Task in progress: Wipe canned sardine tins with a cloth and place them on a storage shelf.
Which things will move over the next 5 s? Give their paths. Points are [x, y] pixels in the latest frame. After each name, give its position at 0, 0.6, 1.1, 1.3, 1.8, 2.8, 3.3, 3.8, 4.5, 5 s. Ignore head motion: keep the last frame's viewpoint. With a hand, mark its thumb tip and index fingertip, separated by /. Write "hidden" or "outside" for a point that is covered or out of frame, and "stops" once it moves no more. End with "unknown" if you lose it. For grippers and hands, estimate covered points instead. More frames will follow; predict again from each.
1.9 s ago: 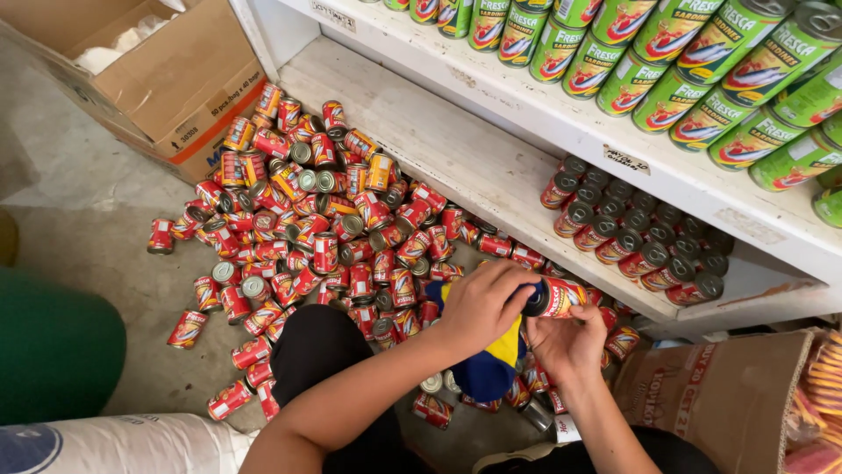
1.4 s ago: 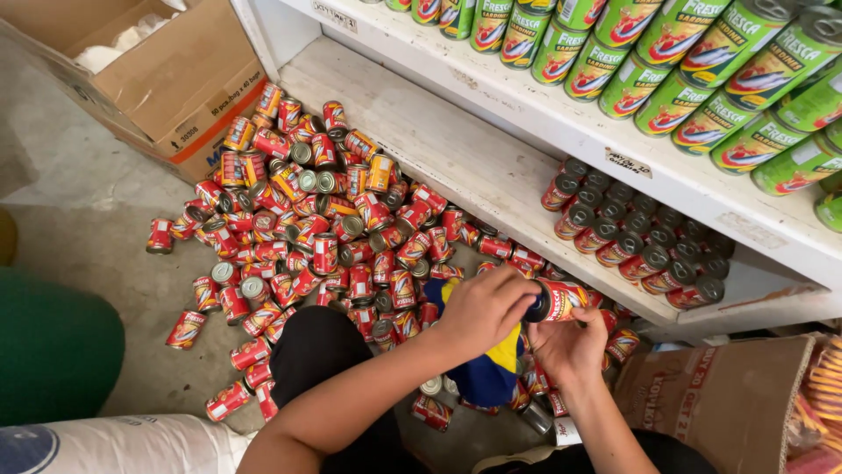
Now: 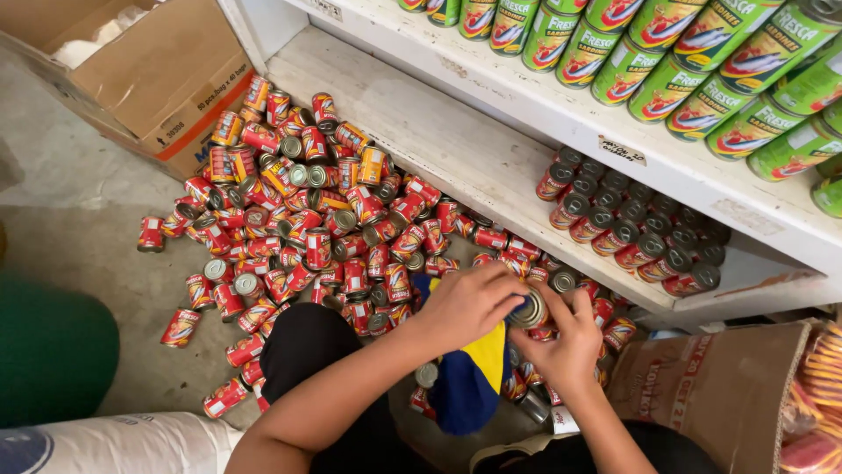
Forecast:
blue and yellow cloth: [471, 373] [479, 331] [478, 351] [452, 338] [498, 322] [422, 307] [328, 246] [330, 245] [339, 253] [377, 289]
red sardine tin: [530, 311] [535, 322] [531, 323] [544, 308] [547, 301] [521, 272] [542, 211] [545, 188] [548, 196] [548, 196]
left hand: [520, 301]/[517, 296] [526, 336]/[528, 332] [515, 342]/[515, 339] [484, 316]/[485, 309] [504, 271]/[515, 264] [441, 243]/[450, 246] [380, 256]/[388, 249] [383, 257]/[392, 253] [390, 257]/[398, 254] [394, 254]/[401, 251]
right hand: [514, 325]/[533, 284] [517, 332]/[524, 286] [513, 336]/[519, 289] [516, 324]/[538, 281] [555, 315]/[554, 277] [508, 295]/[545, 255] [531, 214]/[550, 204] [535, 200]/[557, 189] [515, 209]/[545, 205] [450, 282]/[466, 270]

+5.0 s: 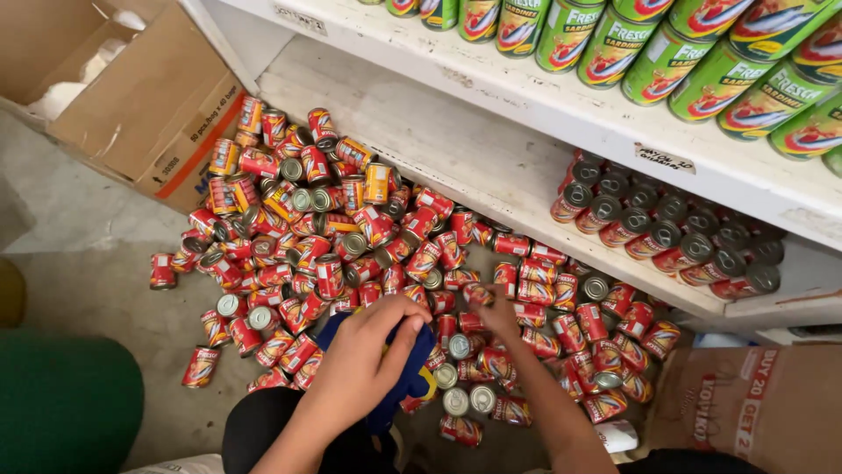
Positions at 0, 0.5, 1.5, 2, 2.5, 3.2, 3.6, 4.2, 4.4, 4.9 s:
blue and yellow cloth: [399, 373] [485, 343] [500, 365] [540, 384] [536, 402] [528, 406] [539, 390] [536, 390] [534, 405] [542, 421]
red sardine tin: [478, 295] [525, 303] [578, 309] [585, 321] [580, 327] [576, 333] [585, 339] [577, 336] [584, 329] [589, 343]
left hand: [415, 327]/[423, 321] [461, 276]/[478, 270] [570, 344]/[560, 324] [559, 326]/[553, 307] [543, 306]/[545, 296] [540, 301]/[545, 300] [541, 308]/[545, 303] [540, 310]/[545, 307] [554, 326]/[554, 315] [557, 314]/[560, 317]
right hand: [470, 302]/[486, 287] [544, 284]/[520, 271] [616, 318]/[603, 288] [621, 330]/[593, 301] [594, 321]/[586, 292] [625, 334]/[613, 290] [570, 330]/[587, 296] [612, 329]/[600, 286] [635, 322]/[602, 288] [652, 318]/[597, 311]

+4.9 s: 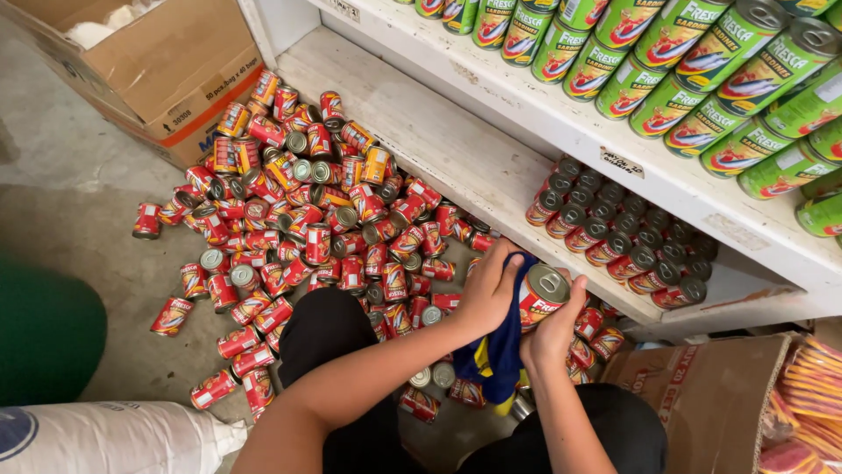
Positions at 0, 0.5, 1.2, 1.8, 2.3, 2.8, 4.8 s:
blue and yellow cloth: [497, 345] [486, 318] [472, 372] [434, 275] [447, 311] [449, 321] hidden
red sardine tin: [541, 295] [546, 294] [530, 334] [530, 294] [516, 306] [517, 313] [527, 159]
left hand: [517, 258]/[520, 263] [532, 269]/[531, 264] [524, 290]/[532, 298] [509, 276]/[506, 267] [498, 289]/[494, 280] [504, 300]/[501, 294] unknown
right hand: [590, 274]/[549, 270] [609, 273]/[575, 261] [485, 318]/[541, 314] [512, 285]/[547, 277] [487, 309]/[514, 284] [487, 309]/[512, 286] [571, 135]/[564, 132]

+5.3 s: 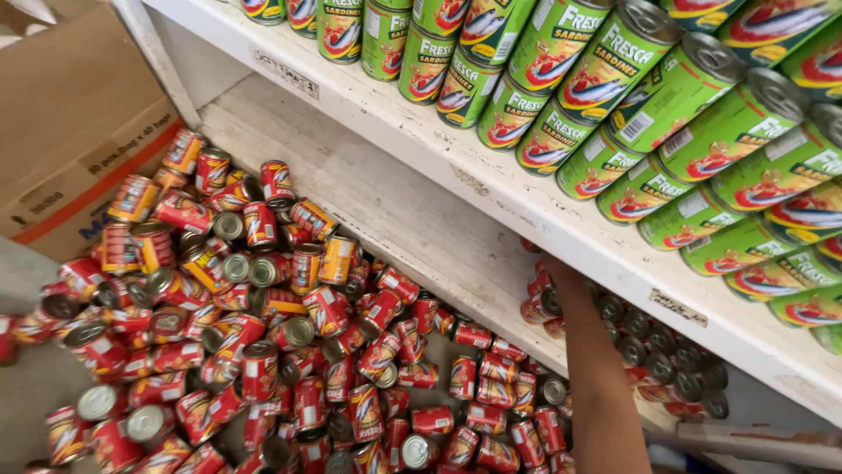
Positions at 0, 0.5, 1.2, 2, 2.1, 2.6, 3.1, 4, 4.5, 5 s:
right hand: [542, 238]/[553, 242] [434, 437]/[432, 407] [471, 451]/[476, 417] outside outside outside/[588, 466] outside/[596, 445] outside outside/[603, 472] outside/[615, 471]

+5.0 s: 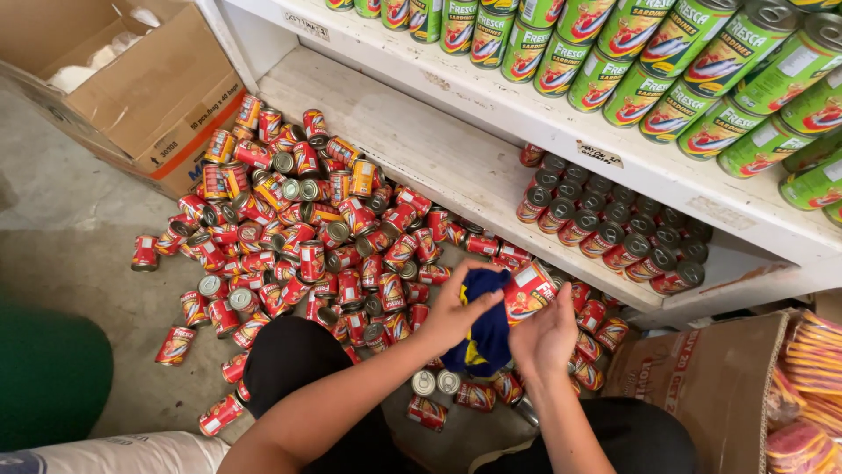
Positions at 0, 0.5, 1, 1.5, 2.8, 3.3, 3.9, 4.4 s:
blue and yellow cloth: [482, 327] [471, 323] [471, 363] [468, 343] [418, 312] [412, 320] [402, 335] [383, 318]
red sardine tin: [529, 292] [526, 292] [497, 289] [492, 299] [502, 307] [511, 303] [499, 307] [513, 295]
left hand: [502, 294]/[497, 268] [503, 309]/[496, 279] [473, 268]/[482, 265] [473, 264]/[487, 260] [503, 312]/[502, 299] [499, 303]/[493, 300] [490, 311]/[486, 289] [467, 291]/[460, 272]
right hand: [569, 284]/[534, 264] [532, 287]/[535, 271] [505, 292]/[513, 258] [510, 306]/[501, 269] [484, 308]/[502, 275] [498, 307]/[516, 273] [490, 316]/[500, 279] [486, 299]/[523, 268]

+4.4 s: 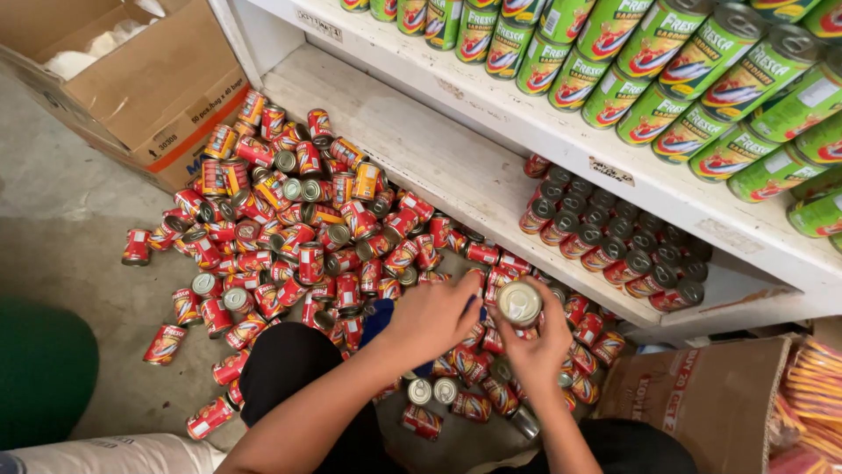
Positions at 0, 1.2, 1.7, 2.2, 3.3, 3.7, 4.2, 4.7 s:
blue and yellow cloth: [388, 327] [420, 338] [451, 355] [467, 335] [386, 298] [395, 308] [356, 345] [321, 336]
red sardine tin: [520, 307] [509, 311] [510, 309] [514, 325] [513, 308] [488, 301] [523, 281] [480, 251]
left hand: [473, 301]/[467, 282] [474, 318]/[486, 299] [478, 333]/[493, 312] [498, 322]/[505, 298] [406, 271]/[403, 245] [470, 315]/[477, 298] [420, 338]/[428, 307] [380, 364]/[385, 351]
right hand: [492, 309]/[531, 279] [499, 327]/[516, 288] [504, 325]/[516, 285] [501, 327]/[512, 290] [536, 286]/[508, 293] [512, 290]/[485, 301] [500, 279]/[547, 271] [482, 257]/[503, 236]

